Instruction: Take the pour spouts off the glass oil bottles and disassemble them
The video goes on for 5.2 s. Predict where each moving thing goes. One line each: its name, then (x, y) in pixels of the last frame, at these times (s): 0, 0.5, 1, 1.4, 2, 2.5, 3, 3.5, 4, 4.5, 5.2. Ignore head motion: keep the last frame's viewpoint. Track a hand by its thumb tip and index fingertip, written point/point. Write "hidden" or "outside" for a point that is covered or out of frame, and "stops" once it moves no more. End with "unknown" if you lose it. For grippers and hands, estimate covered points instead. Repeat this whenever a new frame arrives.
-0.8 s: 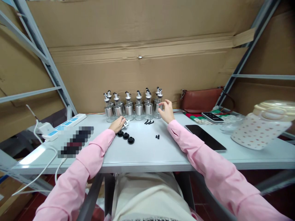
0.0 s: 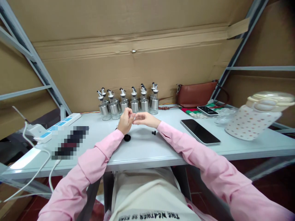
silver pour spout body: (128, 119) (135, 116) (139, 117) (140, 119) (140, 119) (141, 119) (142, 118) stops
small black spout plug: (153, 133) (153, 133) (153, 133) (153, 133) (152, 132) (143, 118) (144, 116) (143, 116) (143, 116) (143, 117) hidden
left hand: (134, 113)/(131, 115) (132, 115)/(131, 116) (138, 122)/(140, 116) (141, 127)/(141, 122) (141, 126)/(141, 122) (141, 127)/(141, 122) (142, 127)/(142, 121) (142, 125)/(141, 119) (142, 125)/(141, 119) (142, 125)/(141, 118) (141, 125)/(138, 116)
right hand: (133, 123)/(133, 121) (136, 119)/(136, 116) (141, 113)/(144, 114) (142, 119)/(145, 120) (150, 133)/(150, 131) (142, 117)/(145, 117) (142, 113)/(143, 114) (142, 112)/(144, 114) (141, 113)/(146, 115) (142, 115)/(144, 115) (143, 108)/(139, 114)

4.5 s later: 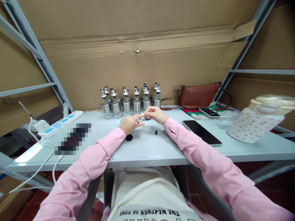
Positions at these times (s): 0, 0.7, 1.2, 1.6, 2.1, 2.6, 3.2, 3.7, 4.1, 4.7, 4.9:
silver pour spout body: (143, 117) (142, 116) (146, 111) (146, 111) (145, 111) (145, 112) (141, 117) (141, 119) (141, 118) (140, 119) (139, 120)
round black spout base: (129, 138) (129, 138) (129, 138) (129, 138) (132, 137) (138, 117) (139, 119) (139, 120) stops
left hand: (144, 124)/(143, 118) (143, 124)/(141, 115) (124, 115)/(123, 116) (131, 128)/(128, 126) (134, 140)/(133, 137) (135, 118)/(138, 118) (136, 121)/(139, 114) (137, 123)/(142, 116) (136, 123)/(141, 117) (135, 123)/(140, 118) (135, 124)/(140, 119)
right hand: (144, 114)/(146, 114) (145, 107)/(141, 113) (148, 102)/(146, 108) (147, 103)/(146, 109) (147, 104)/(146, 108) (146, 109)/(146, 110) (142, 115)/(142, 115) (142, 116)/(142, 116) (141, 117)/(141, 117) (141, 117)/(141, 118) (140, 119)/(141, 120)

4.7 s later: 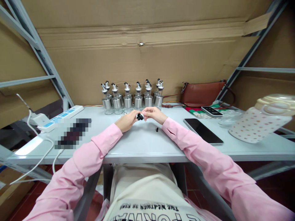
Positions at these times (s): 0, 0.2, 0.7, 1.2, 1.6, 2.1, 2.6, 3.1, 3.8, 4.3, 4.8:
silver pour spout body: (141, 115) (140, 116) (139, 113) (139, 116) (138, 118) (138, 121) (139, 113) (137, 114) (136, 115) (138, 117) (139, 117)
black spout lever cap: (150, 116) (150, 116) (150, 116) (150, 116) (150, 116) (150, 116) (150, 116) (150, 116) (148, 117) (142, 113) (142, 112)
left hand: (136, 119)/(142, 114) (136, 120)/(141, 116) (136, 118)/(140, 112) (137, 118)/(137, 113) (136, 120)/(134, 120) (136, 121)/(131, 122) (137, 119)/(136, 115) (136, 118)/(139, 113) (135, 119)/(139, 116) (136, 122)/(141, 112) (137, 122)/(142, 111)
right hand: (142, 114)/(142, 115) (141, 115)/(143, 116) (141, 113)/(139, 112) (140, 118)/(140, 113) (140, 121)/(138, 115) (141, 122)/(140, 117) (141, 119)/(142, 114) (149, 110)/(146, 110) (148, 115)/(148, 115) (141, 113)/(144, 112) (142, 111)/(141, 109)

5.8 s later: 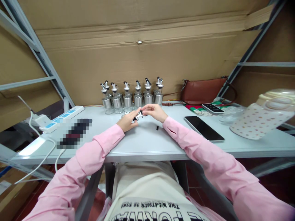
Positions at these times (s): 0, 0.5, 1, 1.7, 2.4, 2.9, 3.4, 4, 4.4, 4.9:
right hand: (142, 114)/(142, 111) (141, 114)/(141, 111) (141, 115)/(142, 110) (140, 116)/(141, 118) stops

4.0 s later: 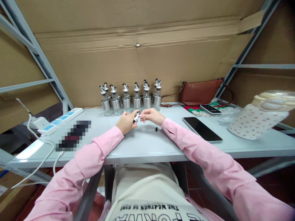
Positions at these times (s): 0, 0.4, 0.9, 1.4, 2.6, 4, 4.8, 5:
silver pour spout body: (136, 118) (137, 117) (137, 118) (136, 115) (136, 116) (136, 115) (139, 114) (140, 113)
round black spout base: (134, 121) (135, 120) (134, 120) (134, 117) hidden hidden (144, 115) (144, 113)
left hand: (133, 122)/(138, 112) (133, 122)/(138, 112) (133, 123)/(137, 113) (136, 121)/(138, 108) (136, 114)/(135, 113) (135, 111)/(133, 112) (135, 110)/(132, 114) (136, 111)/(133, 115)
right hand: (139, 117)/(141, 118) (139, 116)/(141, 117) (138, 117)/(141, 118) (140, 112)/(142, 113) (141, 114)/(141, 114) (134, 121)/(134, 109) (142, 119)/(135, 111) (143, 117)/(136, 111)

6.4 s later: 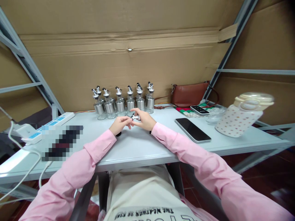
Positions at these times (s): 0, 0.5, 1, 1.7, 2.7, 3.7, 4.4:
silver pour spout body: (136, 118) (136, 119) (136, 119) (136, 119) (136, 119) (137, 119) (142, 116)
black spout lever cap: (132, 115) (132, 116) (133, 118) (132, 118) (134, 118) (136, 119) (139, 117)
left hand: (134, 120)/(133, 124) (134, 121)/(134, 126) (134, 120)/(131, 123) (133, 119)/(131, 124) (131, 122)/(135, 119) (123, 113)/(127, 110) (114, 92)/(112, 93)
right hand: (131, 123)/(130, 112) (132, 122)/(131, 117) (130, 124)/(130, 117) (130, 125)/(130, 114) (131, 123)/(132, 115) (133, 120)/(137, 116) (137, 119)/(140, 115)

